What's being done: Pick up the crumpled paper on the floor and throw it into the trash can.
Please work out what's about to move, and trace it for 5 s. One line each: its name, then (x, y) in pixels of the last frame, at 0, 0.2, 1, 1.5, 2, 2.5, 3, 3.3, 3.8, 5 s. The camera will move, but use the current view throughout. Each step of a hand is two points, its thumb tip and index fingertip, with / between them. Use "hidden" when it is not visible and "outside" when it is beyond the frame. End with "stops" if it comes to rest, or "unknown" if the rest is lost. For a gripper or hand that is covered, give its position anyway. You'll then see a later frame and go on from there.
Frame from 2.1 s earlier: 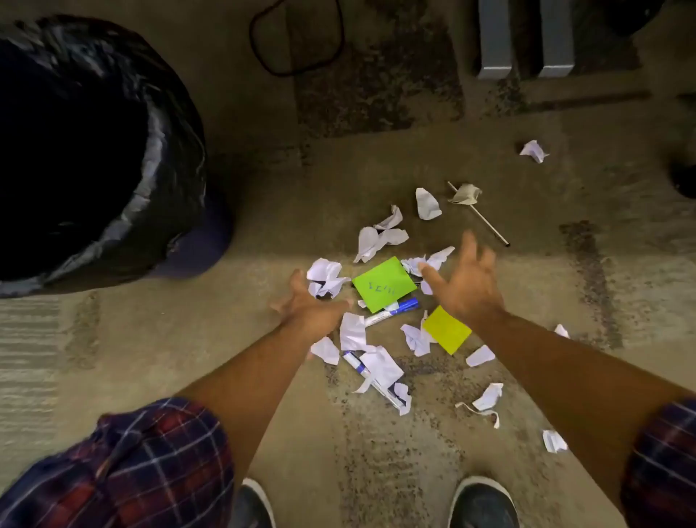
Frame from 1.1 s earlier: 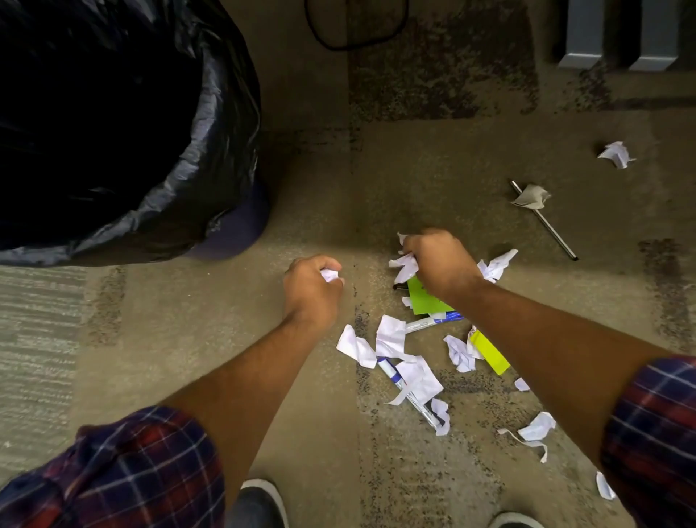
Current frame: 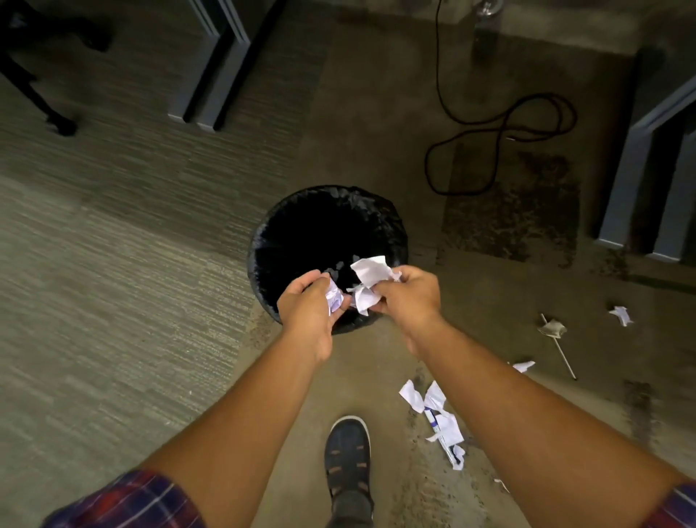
crumpled white paper: (333, 296) (320, 274) hidden hidden hidden hidden hidden hidden hidden hidden
crumpled white paper: (371, 279) (348, 263) hidden hidden hidden hidden hidden hidden hidden hidden
white paper scraps: (435, 396) (435, 396) (435, 396) (436, 389) (421, 377) (431, 402) hidden hidden hidden (398, 394)
torn white paper: (449, 428) (449, 428) (449, 428) (449, 428) (449, 428) (449, 428) (453, 428) (454, 427) (456, 427) (410, 455)
crumpled white paper: (481, 421) (481, 421) (481, 421) (481, 421) (481, 421) (481, 421) (481, 421) (480, 419) (486, 412) (473, 387)
left hand: (329, 279)/(323, 273) (308, 260)/(299, 257) (442, 402)/(429, 385) (458, 406)/(429, 386) (422, 384)/(425, 375) (438, 406)/(436, 407) (460, 436)/(449, 422) (447, 443)/(455, 413) (453, 428)/(456, 413) (390, 382)/(389, 385)
right hand: (375, 292)/(376, 283) (367, 275)/(370, 266) (592, 435)/(584, 418) (569, 473)/(571, 458) (538, 466)/(540, 448) (542, 477)/(532, 461) (490, 439)/(490, 418) (482, 443)/(484, 418) (495, 432)/(482, 412) (467, 358)/(475, 372)

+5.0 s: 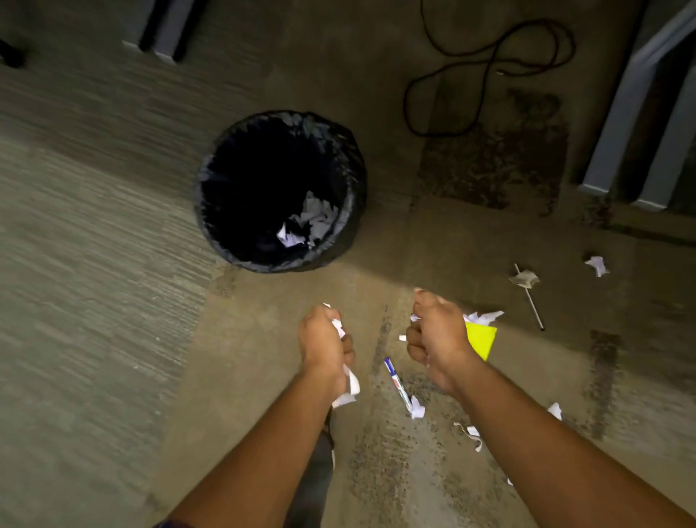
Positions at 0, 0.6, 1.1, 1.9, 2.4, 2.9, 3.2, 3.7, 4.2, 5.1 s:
white paper scraps: (338, 327) (233, 193) hidden hidden hidden hidden hidden hidden hidden hidden
torn white paper: (348, 386) (259, 216) hidden hidden hidden hidden hidden hidden hidden hidden
crumpled white paper: (415, 319) (283, 233) hidden hidden hidden hidden hidden hidden hidden hidden
small crumpled white paper: (416, 407) (416, 407) (416, 407) (416, 407) (417, 408) (415, 397) (436, 395) (455, 428) (448, 409) (429, 360)
torn white paper scrap: (472, 433) (472, 433) (472, 433) (472, 433) (472, 433) (472, 433) (472, 433) (472, 433) (489, 432) (448, 352)
small crumpled white paper: (516, 475) (516, 475) (516, 475) (516, 475) hidden hidden hidden hidden hidden (522, 384)
small crumpled white paper: (555, 410) (555, 410) (555, 410) (555, 410) (555, 410) (555, 410) (555, 408) (565, 412) (573, 416) (518, 368)
left hand: (331, 315)/(326, 317) (233, 198)/(253, 202) (263, 209)/(271, 204) (431, 403)/(427, 397) (433, 403)/(411, 404) (430, 401)/(415, 405) (444, 399)/(440, 410) (466, 438)/(468, 410) (465, 440)/(487, 425) (459, 363)/(457, 363)
right hand: (411, 290)/(416, 302) (297, 191)/(297, 195) (392, 221)/(390, 221) (543, 474)/(549, 459) (510, 471)/(514, 457) (561, 438)/(550, 442) (551, 407)/(565, 405) (559, 416)/(556, 408) (572, 414)/(568, 412) (511, 357)/(501, 350)

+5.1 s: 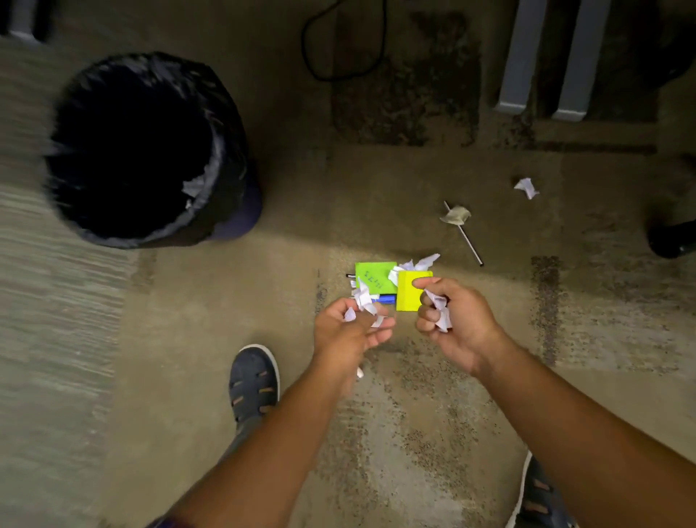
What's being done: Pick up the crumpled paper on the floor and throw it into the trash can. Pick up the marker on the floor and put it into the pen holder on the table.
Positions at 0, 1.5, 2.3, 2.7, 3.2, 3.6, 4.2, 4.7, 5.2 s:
white paper scrap: hidden hidden hidden (377, 274) (377, 274) (377, 274) (373, 277) (390, 276) (406, 275)
crumpled white paper: (408, 267) (408, 267) (408, 267) (408, 267) (408, 267) (408, 267) (405, 268) (450, 256) (425, 262)
green sticky note pad: (375, 277) (375, 277) (375, 277) (378, 276) (392, 343) (393, 337) stops
yellow sticky note pad: (412, 291) (412, 291) (413, 292) (418, 297) (425, 329) stops
left hand: (375, 309)/(373, 309) (226, 224)/(221, 210) (373, 284)/(367, 262) (366, 276)/(366, 274) (383, 339)/(384, 334) (370, 294)/(367, 290) (370, 303)/(366, 303) (413, 300)/(403, 287) (402, 294)/(401, 289)
right hand: (426, 291)/(414, 286) (359, 227)/(349, 221) (422, 291)/(424, 271) (427, 289)/(431, 291) (431, 322)/(435, 316) (415, 298)/(415, 265) (409, 267)/(409, 263) (450, 256)/(454, 258) (435, 260)/(434, 252)

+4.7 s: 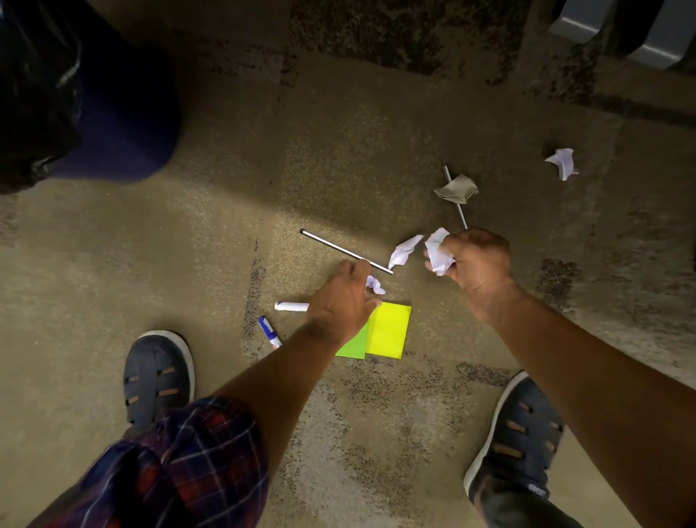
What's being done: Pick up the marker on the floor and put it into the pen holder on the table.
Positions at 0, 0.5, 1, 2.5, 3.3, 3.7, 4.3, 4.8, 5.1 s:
white paper scrap: (340, 288) (366, 289) (336, 307) outside hidden hidden hidden hidden hidden
crumpled white paper: (438, 251) (402, 253) (405, 258) outside hidden hidden hidden hidden hidden
crumpled beige paper: (457, 189) (457, 189) (457, 189) (457, 189) (457, 189) (457, 189) (463, 184) (401, 195) hidden
small crumpled white paper: (562, 163) (562, 163) (562, 163) (562, 163) (562, 163) (562, 163) (559, 160) (560, 189) (467, 167)
left hand: (379, 300)/(368, 281) (364, 293)/(363, 287) (356, 295)/(340, 323) outside (152, 92)/(154, 86) (402, 214)/(393, 191) (475, 202)/(469, 194) (418, 204)/(427, 191) (315, 200)/(327, 226)
right hand: (439, 252)/(443, 256) (416, 252)/(418, 240) (407, 262)/(414, 266) outside (373, 192)/(376, 182) (531, 234)/(535, 215) (548, 169)/(565, 161) (545, 190)/(551, 189) (480, 189)/(480, 220)

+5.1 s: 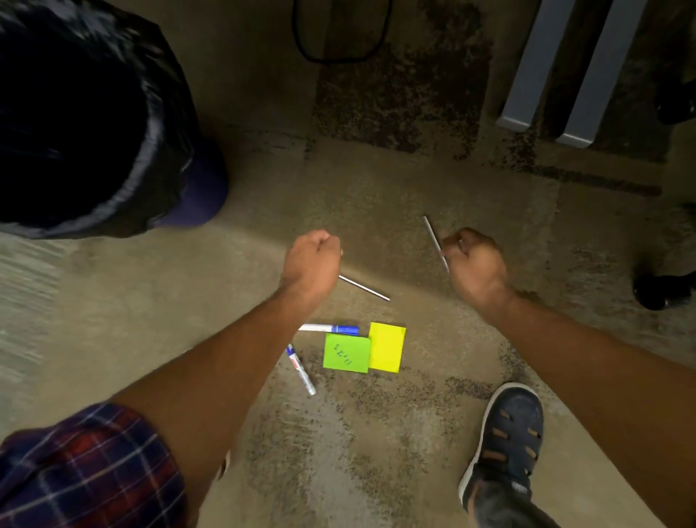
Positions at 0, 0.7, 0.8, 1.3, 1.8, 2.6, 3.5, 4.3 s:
small crumpled white paper: (435, 220) (168, 168) (93, 153) hidden hidden hidden hidden hidden
white marker with blue cap: (301, 370) (301, 370) (301, 370) (301, 370) (301, 370) (299, 365) (267, 325) hidden
white marker with blue cap: (328, 329) (328, 329) (328, 329) (328, 329) (328, 329) (330, 329) (324, 294) hidden
left hand: (332, 242)/(340, 259) (0, 103)/(25, 169) outside/(15, 149) outside (113, 219)/(129, 201) (285, 342)/(267, 346) (270, 311)/(265, 310) unknown
right hand: (445, 234)/(447, 255) (115, 126)/(121, 151) (73, 108)/(67, 119) (81, 67)/(72, 71) (262, 186)/(260, 190) (338, 329)/(342, 319) (325, 296)/(322, 295) unknown

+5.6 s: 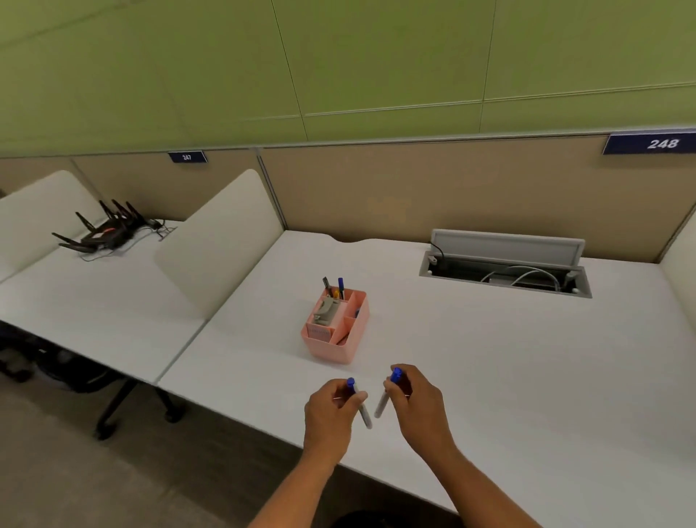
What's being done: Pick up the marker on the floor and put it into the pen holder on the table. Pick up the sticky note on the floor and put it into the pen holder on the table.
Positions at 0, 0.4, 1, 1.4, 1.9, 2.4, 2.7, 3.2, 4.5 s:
white marker with blue cap: (360, 403) (328, 315) (323, 261) (337, 275) (342, 282) stops
white marker with blue cap: (388, 393) (359, 309) (338, 267) (348, 276) (347, 284) stops
left hand: (366, 392)/(359, 388) (334, 310)/(327, 305) (326, 255)/(323, 252) (339, 274)/(338, 271) (337, 282)/(338, 276) (332, 292)/(329, 280) (342, 334)/(334, 308) (381, 455)/(364, 402) outside
right hand: (388, 383)/(391, 374) (361, 303)/(364, 299) (341, 265)/(342, 262) (345, 276)/(350, 272) (346, 283)/(353, 280) (351, 302)/(368, 293) (364, 331)/(388, 315) (420, 469)/(452, 433) outside

